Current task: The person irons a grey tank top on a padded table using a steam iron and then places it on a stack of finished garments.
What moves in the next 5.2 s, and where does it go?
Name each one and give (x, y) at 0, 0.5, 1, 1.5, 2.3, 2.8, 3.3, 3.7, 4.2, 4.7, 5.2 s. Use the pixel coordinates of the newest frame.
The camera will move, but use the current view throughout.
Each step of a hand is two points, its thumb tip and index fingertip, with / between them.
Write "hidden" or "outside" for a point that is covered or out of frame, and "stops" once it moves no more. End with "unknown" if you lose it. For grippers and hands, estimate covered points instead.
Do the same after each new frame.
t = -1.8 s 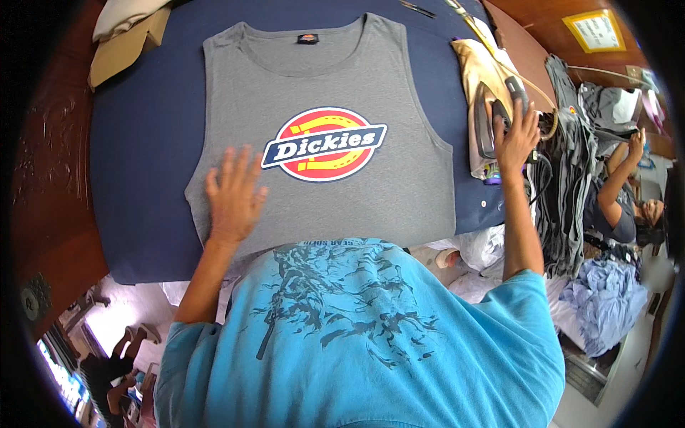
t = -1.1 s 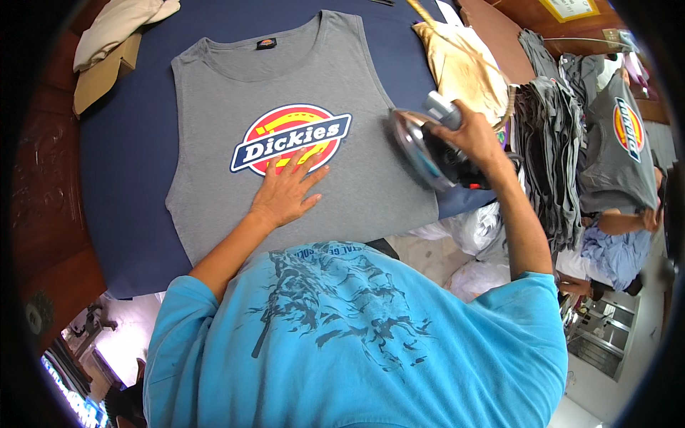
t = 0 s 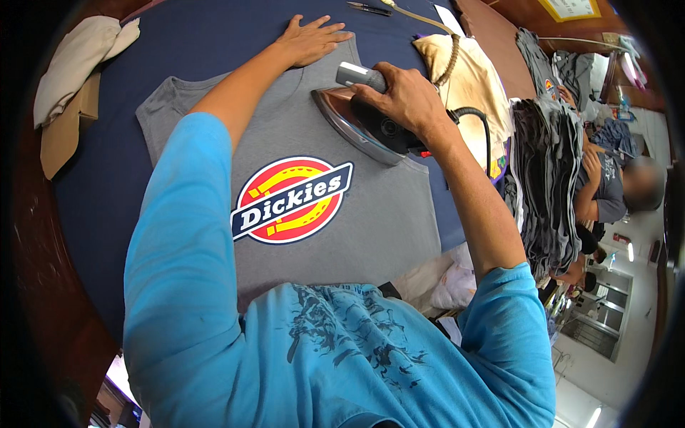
steam iron: (369, 120) (343, 78) (321, 78) (353, 81) (366, 55) (343, 44) (362, 67) (364, 68) (416, 184) (438, 213) (356, 112)
left hand: (334, 44)/(348, 34) (172, 70)/(171, 58) (159, 87)/(153, 88) (161, 88)/(155, 85) (161, 89)/(155, 86) (160, 89)/(154, 87) (160, 90)/(154, 87) (206, 53)/(205, 38) (338, 55)/(350, 37) (333, 53)/(348, 36) (165, 86)/(166, 72)
right hand: (358, 86)/(378, 77) (315, 36)/(339, 34) (287, 40)/(314, 36) (338, 47)/(357, 37) (355, 17)/(369, 9) (315, 5)/(342, 3) (343, 17)/(366, 14) (350, 24)/(366, 15) (421, 155)/(440, 157) (450, 194)/(463, 185) (344, 79)/(372, 75)

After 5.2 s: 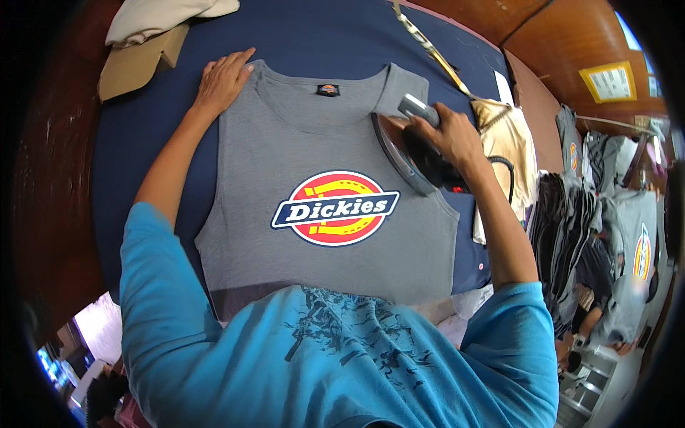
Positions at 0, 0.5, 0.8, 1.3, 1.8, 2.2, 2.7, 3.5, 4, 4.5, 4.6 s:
steam iron: (417, 151) (397, 113) (350, 114) (271, 129) (257, 100) (245, 178) (219, 217) (205, 259) (250, 144) (259, 135) (257, 127)
left hand: (255, 67)/(257, 55) (251, 58)/(242, 61) (253, 58)/(244, 59) (257, 58)/(244, 60) (167, 172)/(169, 181) (201, 242)/(195, 245) (181, 247)/(184, 239) (250, 273)/(235, 264) (208, 227)/(184, 211) (223, 190)/(204, 171) (223, 190)/(204, 171)
right hand: (417, 121)/(437, 123) (386, 88)/(402, 85) (326, 90)/(350, 80) (240, 123)/(258, 95) (207, 86)/(226, 69) (217, 192)/(217, 155) (197, 241)/(187, 207) (186, 285)/(178, 251) (201, 133)/(224, 101) (219, 122)/(246, 100) (219, 112)/(246, 92)

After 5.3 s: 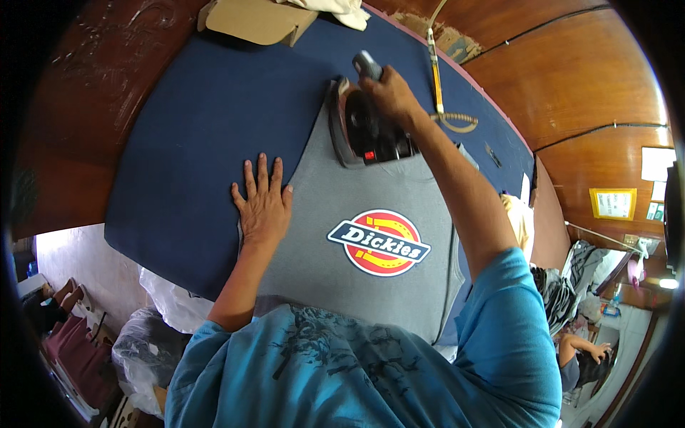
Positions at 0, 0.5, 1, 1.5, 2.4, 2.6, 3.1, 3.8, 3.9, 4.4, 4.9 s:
steam iron: (366, 120) (371, 100) (400, 163) (401, 180) (420, 154) (411, 137) (409, 164) (367, 113) (368, 113) (405, 156) (459, 189)
right hand: (364, 77)/(380, 75) (366, 56)/(382, 58) (392, 141)/(398, 127) (397, 160)/(399, 141) (415, 122)/(426, 116) (404, 99)/(416, 101) (400, 136)/(412, 125) (357, 68)/(378, 65) (358, 69)/(379, 64) (400, 121)/(405, 105) (465, 159)/(474, 164)

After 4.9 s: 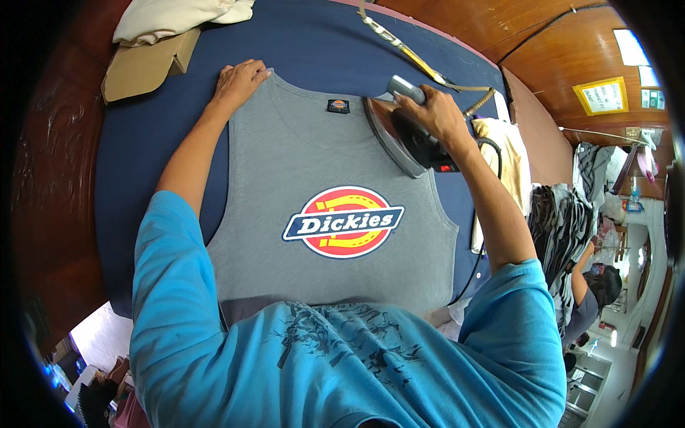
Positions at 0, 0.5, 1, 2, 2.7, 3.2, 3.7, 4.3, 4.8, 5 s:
grey Dickies tank top: (341, 220) (341, 220) (341, 220) (341, 220) (341, 220) (341, 220) (338, 225) (324, 228) outside outside
steam iron: (411, 133) (340, 91) (395, 109) (472, 154) (507, 231) (479, 288) (512, 253) (437, 408) (437, 408) hidden
left hand: (268, 71)/(259, 73) (265, 68)/(252, 72) (261, 69)/(246, 71) (261, 68)/(244, 68) (252, 66)/(235, 65) (247, 77)/(236, 59) (217, 283)/(204, 276) (211, 341)/(210, 334) outside unknown
right hand: (402, 98)/(419, 98) (349, 83)/(365, 75) (382, 98)/(397, 80) (421, 130)/(435, 124) (438, 163)/(448, 156) (483, 250)/(498, 243) (521, 170)/(532, 163) (433, 242)/(436, 230) (81, 396)/(65, 374) unknown

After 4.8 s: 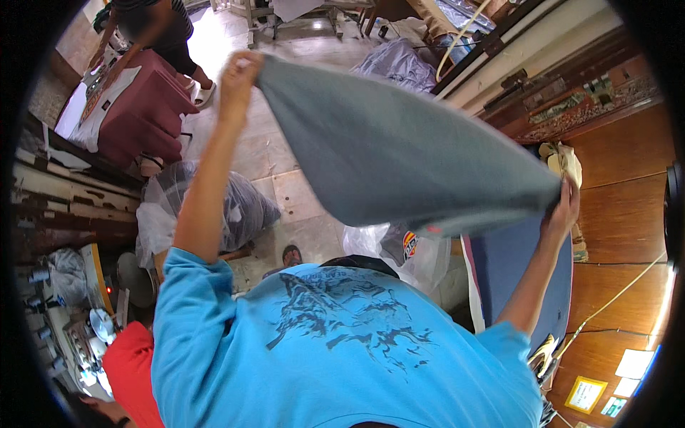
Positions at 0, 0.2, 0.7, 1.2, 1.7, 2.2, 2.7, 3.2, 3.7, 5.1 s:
grey Dickies tank top: (401, 155) (296, 48) outside outside outside outside outside outside outside hidden
left hand: (260, 59)/(257, 55) (183, 13)/(177, 6) outside outside outside outside outside outside outside (380, 138)/(385, 146)
right hand: (566, 180)/(566, 170) (513, 37)/(509, 33) outside outside outside outside outside outside outside (316, 154)/(320, 165)

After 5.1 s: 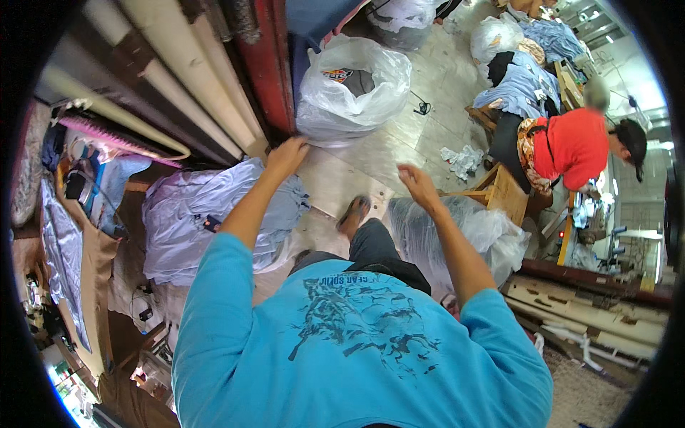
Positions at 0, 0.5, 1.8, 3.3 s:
grey Dickies tank top: (349, 81) (349, 84) outside outside
left hand: (304, 153)/(301, 145) (354, 112)/(354, 111) outside outside
right hand: (399, 177)/(398, 169) (370, 124)/(375, 126) outside outside

